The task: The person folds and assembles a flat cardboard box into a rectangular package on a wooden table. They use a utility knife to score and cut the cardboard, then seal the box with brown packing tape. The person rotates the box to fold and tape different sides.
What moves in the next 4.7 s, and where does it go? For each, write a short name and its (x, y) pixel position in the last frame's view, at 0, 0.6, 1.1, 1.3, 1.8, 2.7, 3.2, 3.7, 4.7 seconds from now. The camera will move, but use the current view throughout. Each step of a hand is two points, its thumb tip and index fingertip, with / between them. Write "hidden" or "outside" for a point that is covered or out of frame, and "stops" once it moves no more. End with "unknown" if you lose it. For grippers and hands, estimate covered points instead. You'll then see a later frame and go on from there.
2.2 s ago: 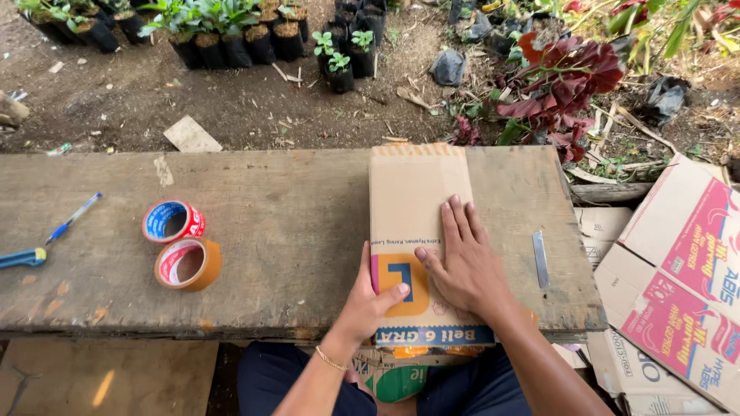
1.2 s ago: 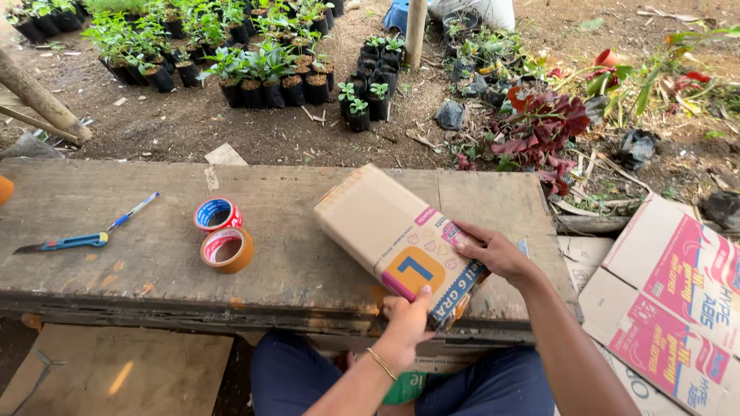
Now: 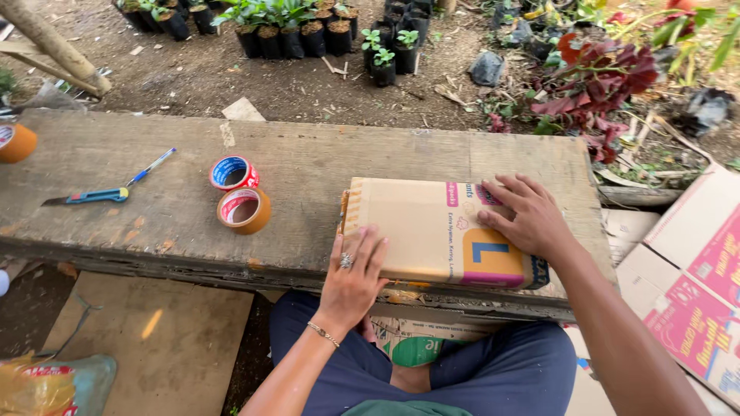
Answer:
folded cardboard package: (442, 233) (440, 233) (442, 232) (440, 230) (439, 235) (448, 213) (445, 211) (437, 186) (441, 213)
left hand: (386, 283)/(384, 239) (376, 278)/(346, 242) (375, 286)/(389, 244) (385, 256)/(406, 220) (382, 279)/(409, 226) (381, 251)/(407, 186) (379, 214)/(410, 169) (384, 192)/(407, 169) (385, 242)/(421, 162)
right hand: (489, 211)/(492, 179) (502, 290)/(526, 275) (502, 289)/(501, 255) (496, 289)/(484, 231) (495, 298)/(485, 232) (516, 260)/(490, 193) (522, 223)/(474, 141) (491, 227)/(474, 160) (506, 260)/(477, 169)

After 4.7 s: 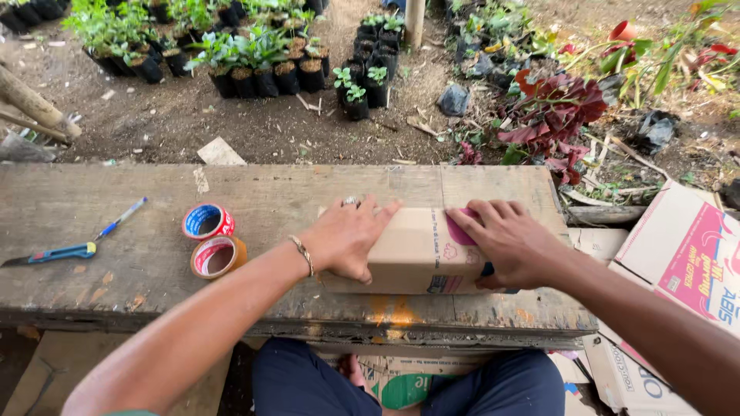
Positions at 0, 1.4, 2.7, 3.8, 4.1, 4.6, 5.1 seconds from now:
folded cardboard package: (416, 250) (415, 212) (422, 255) (423, 273) stops
brown packing tape roll: (219, 257) (219, 257) (219, 257) (219, 257) (219, 257) (219, 257) (296, 212)
left hand: (364, 282)/(394, 201) (373, 201)/(379, 172) (387, 308)/(414, 234) (407, 332)/(406, 255) (408, 331)/(414, 267) (268, 248)/(264, 245) (320, 236)/(305, 225)
right hand: (483, 293)/(448, 206) (466, 272)/(444, 192) (489, 212)/(490, 192) (447, 291)/(444, 255) (474, 187)/(459, 190) (424, 211)/(422, 211) (441, 203)/(436, 202)

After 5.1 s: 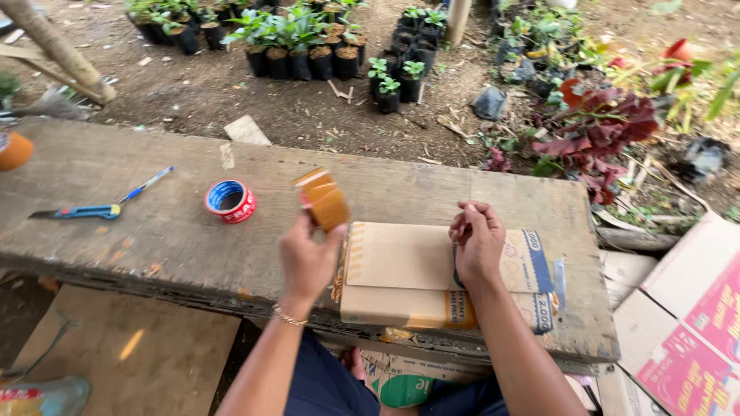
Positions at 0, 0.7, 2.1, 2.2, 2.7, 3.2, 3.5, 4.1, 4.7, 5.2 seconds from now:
brown packing tape roll: (323, 200) (452, 205) (424, 192) (426, 186) (434, 185) (433, 191) (447, 199) (427, 198) (446, 205) (444, 196)
left hand: (343, 227)/(329, 214) (454, 236)/(453, 221) (432, 216)/(426, 202) (434, 210)/(427, 196) (435, 211)/(434, 195) (440, 216)/(437, 201) (447, 227)/(445, 211) (438, 222)/(434, 202) (450, 236)/(451, 213) (441, 225)/(439, 207)
right hand: (469, 208)/(464, 207) (477, 225)/(474, 210) (432, 337)/(434, 234) (432, 327)/(430, 225) (428, 309)/(433, 222) (500, 168)/(497, 168) (505, 186)/(501, 182) (475, 173)/(457, 176) (497, 199)/(488, 191) (446, 227)/(441, 213)

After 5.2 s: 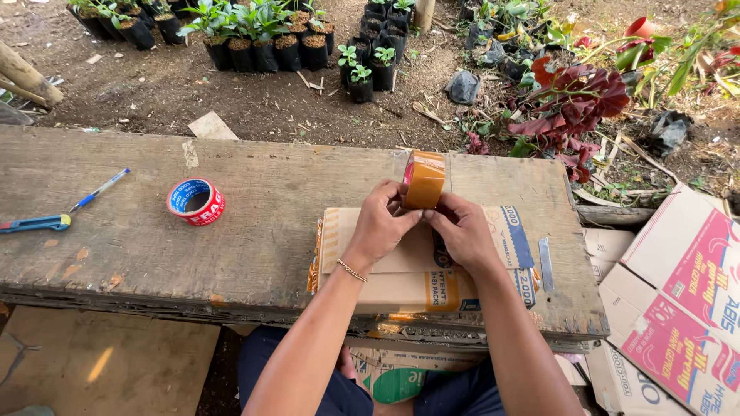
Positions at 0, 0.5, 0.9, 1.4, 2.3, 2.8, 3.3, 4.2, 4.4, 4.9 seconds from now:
brown packing tape roll: (423, 180) (432, 175) (434, 175) (428, 183) (429, 210) (432, 212) (438, 229) (439, 246) (444, 265) (439, 254)
left hand: (422, 211)/(418, 193) (409, 196)/(410, 174) (408, 194)/(410, 179) (415, 193)/(408, 191) (423, 172)/(417, 171) (421, 173)/(420, 176) (426, 174)/(422, 176) (432, 190)/(415, 169) (427, 187)/(407, 171) (428, 200)/(412, 187)
right hand: (427, 212)/(421, 199) (441, 208)/(438, 190) (444, 208)/(440, 191) (434, 211)/(434, 197) (432, 239)/(419, 204) (424, 242)/(422, 215) (441, 239)/(440, 233) (434, 273)/(433, 258) (448, 278)/(443, 270) (428, 276)/(432, 254)

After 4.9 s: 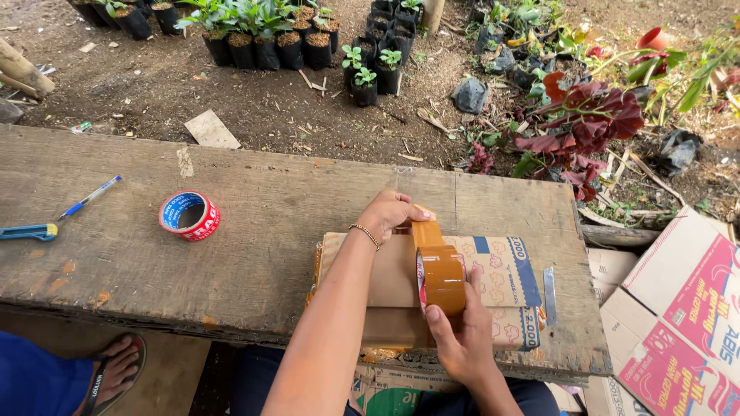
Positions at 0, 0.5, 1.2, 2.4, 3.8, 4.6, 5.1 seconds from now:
brown packing tape roll: (441, 281) (439, 269) (438, 273) (436, 269) (439, 263) (443, 380) (430, 385)
left hand: (430, 215)/(413, 199) (428, 217)/(415, 200) (425, 226)/(409, 214) (451, 216)/(453, 250) (398, 336)/(401, 259) stops
right hand: (429, 304)/(433, 279) (428, 288)/(433, 278) (424, 294)/(434, 279) (424, 290)/(430, 280) (446, 260)/(427, 263) (456, 358)/(435, 361) (439, 375)/(423, 376)

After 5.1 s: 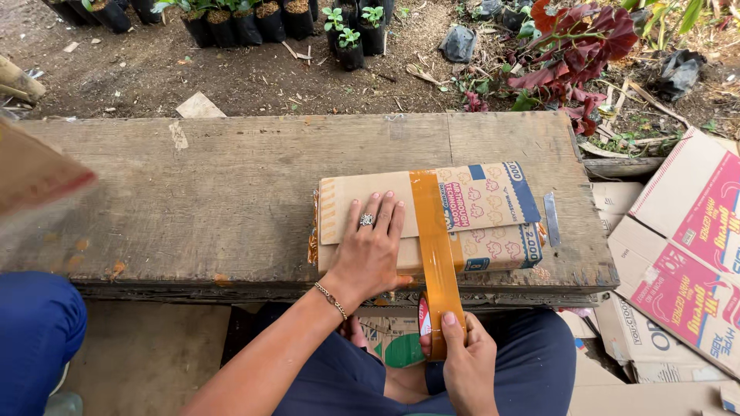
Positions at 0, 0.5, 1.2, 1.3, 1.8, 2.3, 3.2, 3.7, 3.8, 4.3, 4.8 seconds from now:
folded cardboard package: (428, 222) (428, 222) (428, 222) (428, 222) (429, 221) (426, 221) (423, 156) (420, 150) (419, 147) (425, 169) (429, 201)
brown packing tape roll: (442, 325) (429, 316) (423, 307) (423, 308) (422, 310) (429, 304) (445, 164) (444, 150) (444, 150) (446, 163) (456, 195)
left hand: (407, 280)/(398, 203) (403, 282)/(412, 203) (459, 245)/(418, 224) (475, 227)/(431, 209) (424, 286)/(429, 208) (383, 273)/(428, 213) (390, 175)/(422, 148) (414, 204)/(387, 120) (419, 211)/(389, 116) (420, 216)/(395, 137) (425, 229)/(398, 163)
right hand: (449, 313)/(434, 318) (437, 306)/(425, 308) (429, 294)/(418, 298) (429, 296)/(419, 300) (427, 295)/(417, 301) (434, 292)/(423, 296) (443, 122)/(433, 150) (446, 99)/(431, 130) (449, 99)/(432, 126) (451, 117)/(439, 143) (468, 156)/(453, 165)

